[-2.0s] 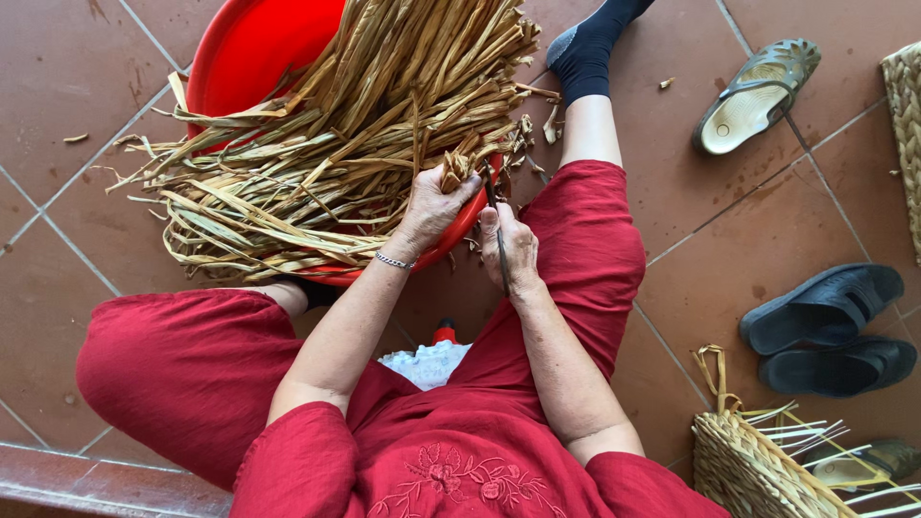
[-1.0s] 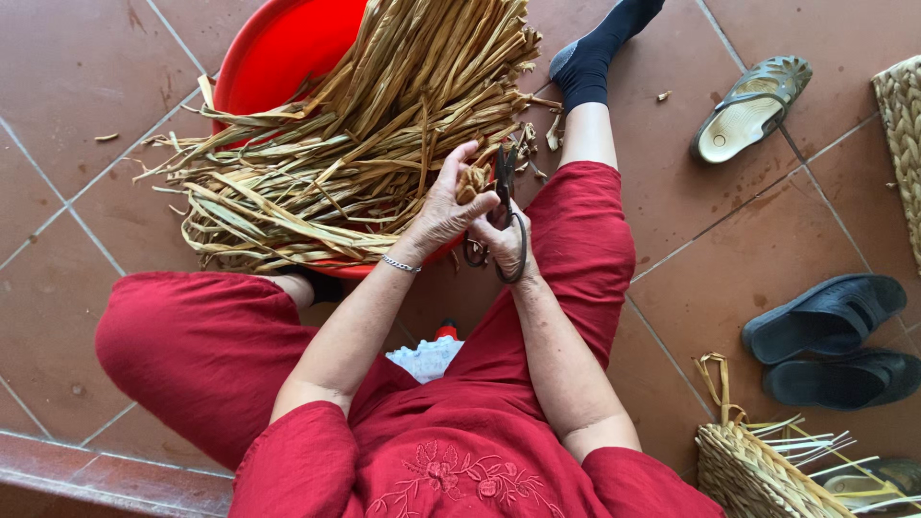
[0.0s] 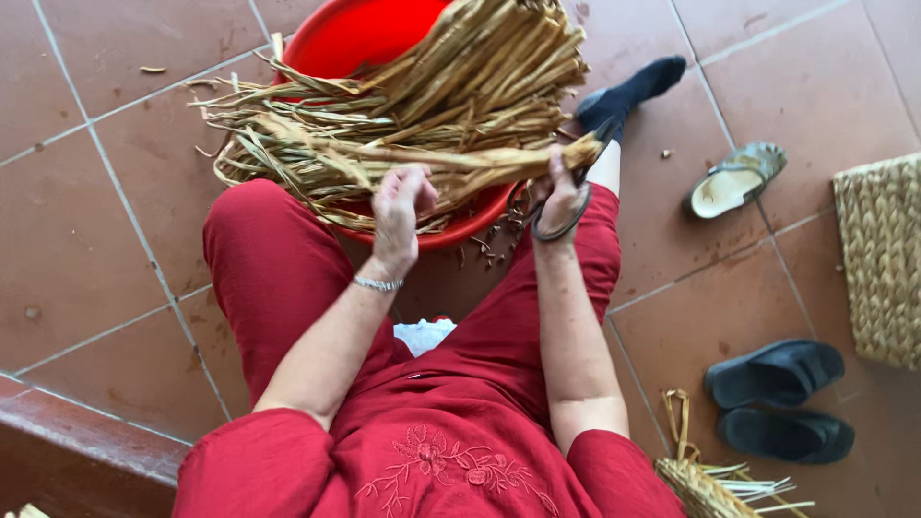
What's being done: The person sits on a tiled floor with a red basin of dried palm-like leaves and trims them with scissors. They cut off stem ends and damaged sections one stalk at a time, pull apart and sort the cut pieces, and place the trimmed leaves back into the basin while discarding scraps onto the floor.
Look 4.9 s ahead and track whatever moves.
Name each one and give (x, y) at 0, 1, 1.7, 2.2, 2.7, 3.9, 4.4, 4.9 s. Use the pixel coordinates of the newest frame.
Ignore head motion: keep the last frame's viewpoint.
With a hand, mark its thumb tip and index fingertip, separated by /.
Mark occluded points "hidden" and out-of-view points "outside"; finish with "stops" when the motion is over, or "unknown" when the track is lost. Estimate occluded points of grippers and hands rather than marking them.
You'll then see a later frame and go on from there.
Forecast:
black metal scissors: (574, 187) (714, 231) (917, 202) outside (724, 241) (450, 295) (492, 246) (480, 250)
bundle of dried leaf stalks: (439, 161) (500, 147) (612, 109) outside (519, 173) (375, 135) (413, 209) (418, 214)
left hand: (415, 171)/(424, 174) (326, 47)/(350, 48) (303, 98)/(339, 130) (450, 173)/(490, 192) (368, 75)/(412, 70) (395, 50)/(405, 45) (440, 201)/(440, 184) (447, 215)/(453, 191)
right hand: (557, 143)/(554, 147) (730, 206)/(706, 198) outside/(915, 180) outside (691, 246)/(701, 224) (433, 305)/(431, 274) (477, 251)/(481, 216) (470, 252)/(465, 247)

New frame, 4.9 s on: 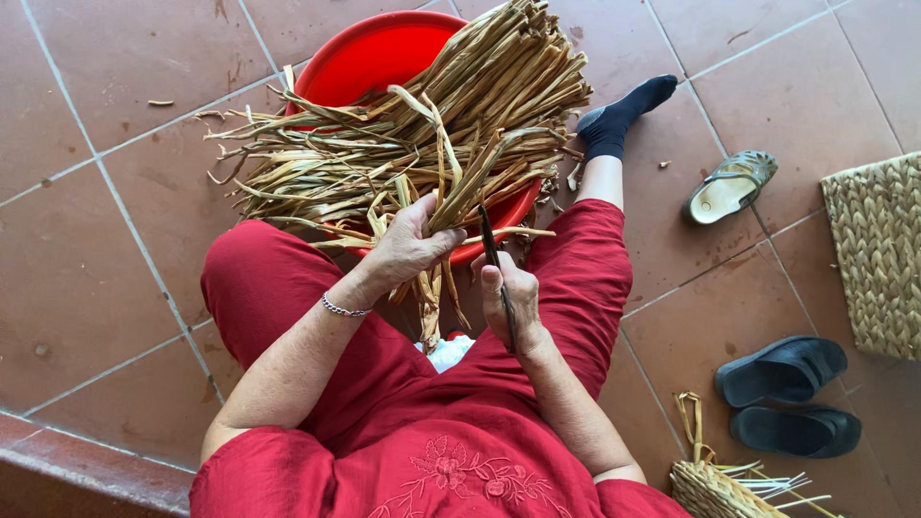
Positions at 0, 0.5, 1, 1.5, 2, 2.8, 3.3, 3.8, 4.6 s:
black metal scissors: (495, 266) (536, 246) (531, 249) (539, 246) (548, 248) (508, 273) (550, 270) (526, 282) (533, 271)
left hand: (460, 233)/(465, 210) (455, 240)/(453, 227) (455, 247)/(452, 229) (456, 258)/(454, 244) (449, 235)/(468, 241) (453, 248)/(467, 239) (449, 243)/(461, 225) (440, 243)/(447, 233) (423, 242)/(446, 223)
right hand: (488, 269)/(479, 263) (529, 252)/(524, 225) (532, 255)/(511, 249) (544, 240)/(514, 231) (553, 256)/(525, 247) (504, 272)/(492, 263) (570, 271)/(525, 264) (534, 277)/(503, 268) (552, 264)/(513, 257)

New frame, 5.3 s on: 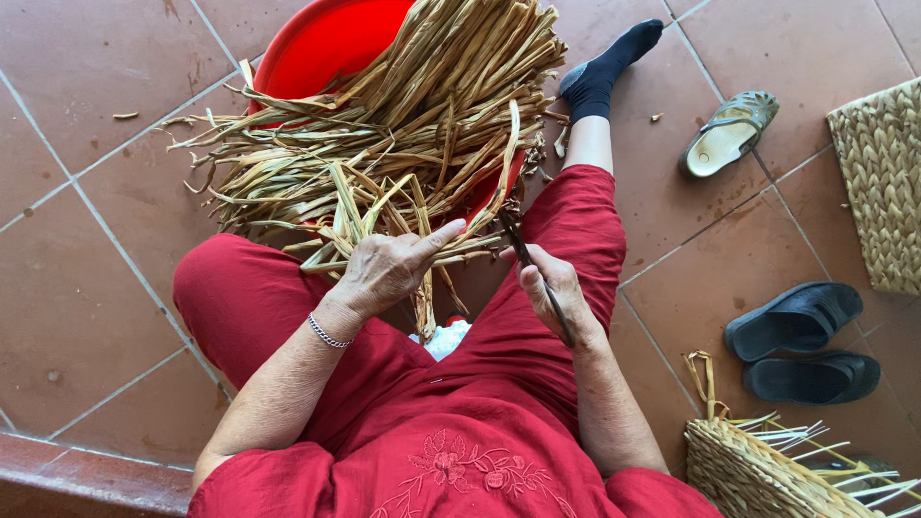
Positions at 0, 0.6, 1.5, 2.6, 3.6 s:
black metal scissors: (528, 265) (529, 263) (579, 230) (525, 273) (530, 274)
bundle of dried leaf stalks: (410, 252) (412, 251) (411, 261) (412, 247) (405, 227)
left hand: (428, 256)/(460, 219) (425, 255)/(458, 227) (412, 267)/(448, 246) (434, 254)/(452, 236) (401, 200)/(428, 221)
right hand: (521, 269)/(505, 254) (526, 260)/(509, 249) (610, 227)/(550, 209) (504, 269)/(504, 237) (544, 279)/(502, 259)

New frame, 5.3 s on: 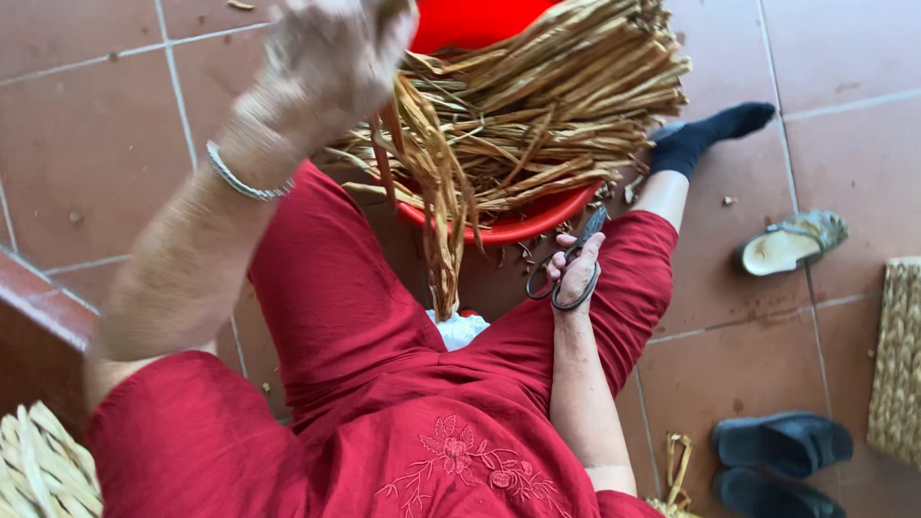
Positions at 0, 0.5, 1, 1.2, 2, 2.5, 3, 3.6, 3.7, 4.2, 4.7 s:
black metal scissors: (574, 256) (574, 228) (578, 192) (574, 180) (573, 198) (557, 234) (587, 245) (585, 244) (583, 242) (580, 240) (557, 242)
bundle of dried leaf stalks: hidden hidden hidden hidden hidden hidden hidden (534, 195) (538, 193) (524, 235) (509, 215)
right hand: (609, 228)/(559, 233) (581, 186)/(551, 205) (552, 151)/(547, 167) (552, 143)/(548, 158) (542, 165)/(544, 166) (536, 212)/(543, 208) (582, 227)/(575, 223) (577, 226)/(575, 221) (572, 224)/(575, 219) (553, 228)/(571, 215) (556, 233)/(544, 221)

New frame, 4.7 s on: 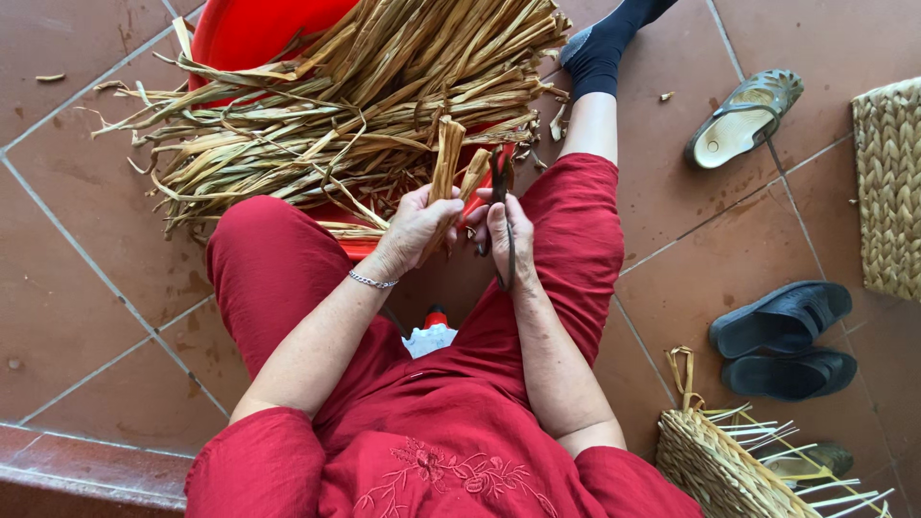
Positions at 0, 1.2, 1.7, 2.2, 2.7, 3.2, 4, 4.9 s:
black metal scissors: (501, 209) (479, 229) (480, 228) (511, 215) (513, 216) (508, 219) (503, 215) (470, 233)
bundle of dried leaf stalks: (445, 194) (431, 185) (435, 189) (449, 202) (469, 224) (458, 232) (457, 212) (432, 193)
left hand: (460, 203)/(461, 196) (452, 193)/(450, 196) (454, 201)/(454, 202) (463, 214)/(466, 202) (474, 234)/(482, 204) (464, 225)/(470, 225) (472, 218)/(471, 193) (450, 191)/(451, 192)
right hand: (495, 202)/(482, 189) (476, 226)/(466, 224) (482, 225)/(467, 230) (502, 206)/(489, 214) (485, 210)/(489, 204) (480, 223)/(480, 214) (475, 206)/(479, 199) (464, 224)/(459, 223)

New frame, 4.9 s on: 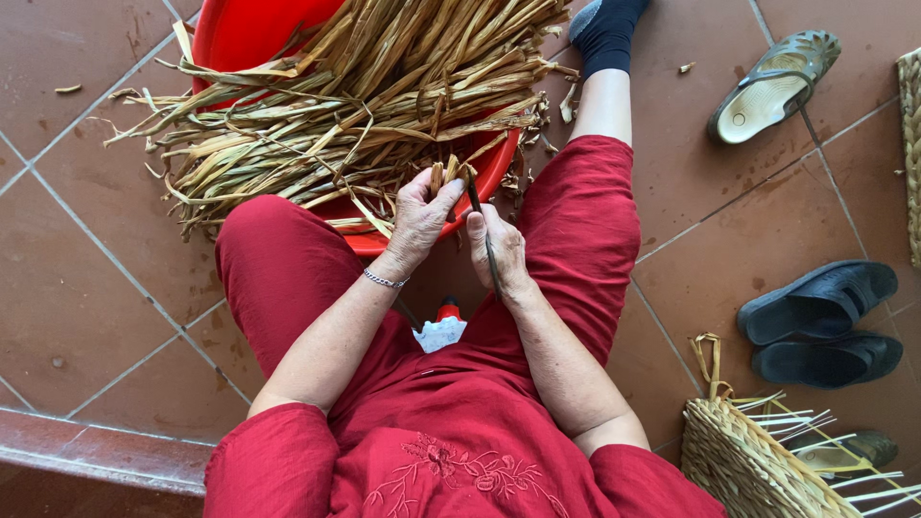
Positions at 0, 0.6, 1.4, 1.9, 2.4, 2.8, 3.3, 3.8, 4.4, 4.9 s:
black metal scissors: (481, 223) (483, 218) (511, 206) (514, 206) (483, 222) (482, 223) (488, 215) (539, 211) (501, 210) (495, 214)
bundle of dried leaf stalks: (440, 184) (444, 186) (464, 207) (459, 202) (437, 185) (439, 186) (447, 191) (457, 147) (454, 169) (454, 175)
left hand: (458, 181)/(460, 182) (463, 185)/(465, 186) (478, 212)/(482, 188) (481, 205)/(478, 198) (461, 182)/(460, 180) (462, 184)/(463, 181) (469, 191)/(470, 189) (485, 138)/(479, 135) (485, 168)/(483, 164) (488, 173)/(484, 172)
right hand: (473, 215)/(470, 213) (478, 213)/(475, 212) (486, 205)/(490, 204) (493, 198)/(490, 201) (473, 212)/(469, 206) (473, 214)/(475, 221) (486, 205)/(479, 213) (577, 180)/(522, 189) (494, 189)/(482, 194) (490, 203)/(483, 211)

